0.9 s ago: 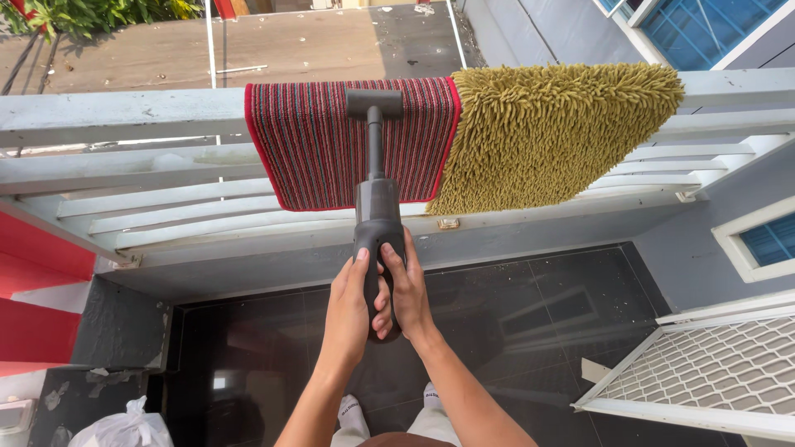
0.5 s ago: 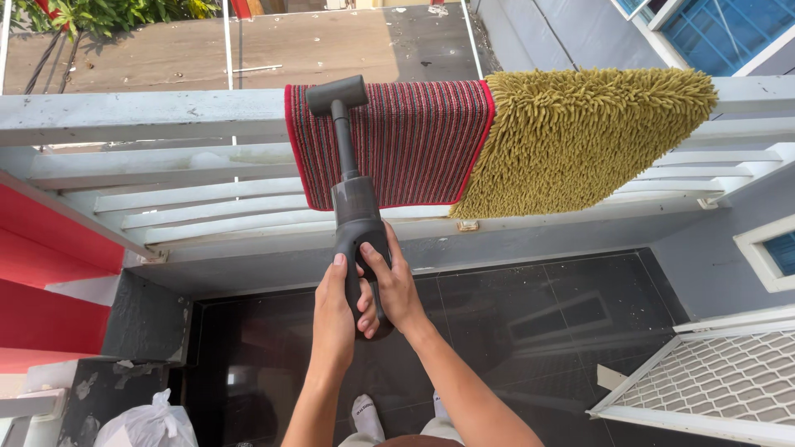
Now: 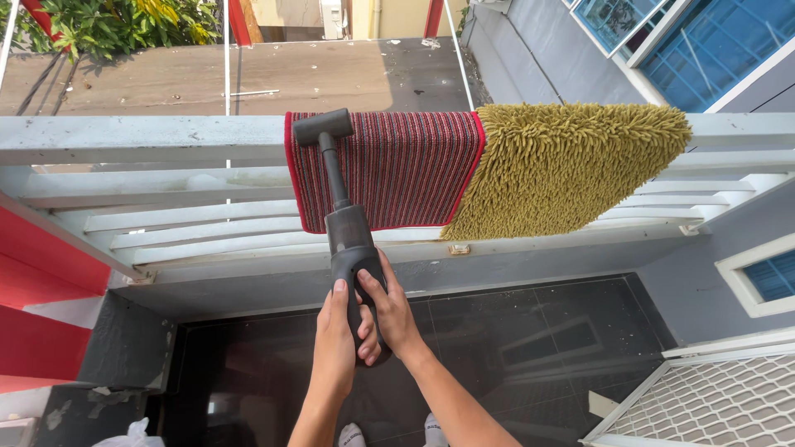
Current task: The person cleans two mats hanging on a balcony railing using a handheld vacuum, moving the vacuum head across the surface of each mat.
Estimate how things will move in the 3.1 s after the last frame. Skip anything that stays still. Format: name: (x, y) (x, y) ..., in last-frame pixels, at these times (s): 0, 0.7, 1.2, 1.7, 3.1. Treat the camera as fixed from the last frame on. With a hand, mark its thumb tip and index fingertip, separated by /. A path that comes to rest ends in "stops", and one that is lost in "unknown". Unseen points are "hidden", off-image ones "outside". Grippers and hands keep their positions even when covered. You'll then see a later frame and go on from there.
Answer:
dark gray handheld vacuum: (352, 246) (406, 232) (451, 239) (459, 245) (458, 219)
left hand: (335, 280)/(360, 297) (412, 265)/(441, 272) (453, 283)/(475, 299) (458, 290)/(480, 311) (482, 261)/(485, 265)
right hand: (365, 270)/(366, 244) (438, 256)/(423, 233) (470, 261)/(460, 238) (475, 270)/(468, 244) (472, 238)/(455, 221)

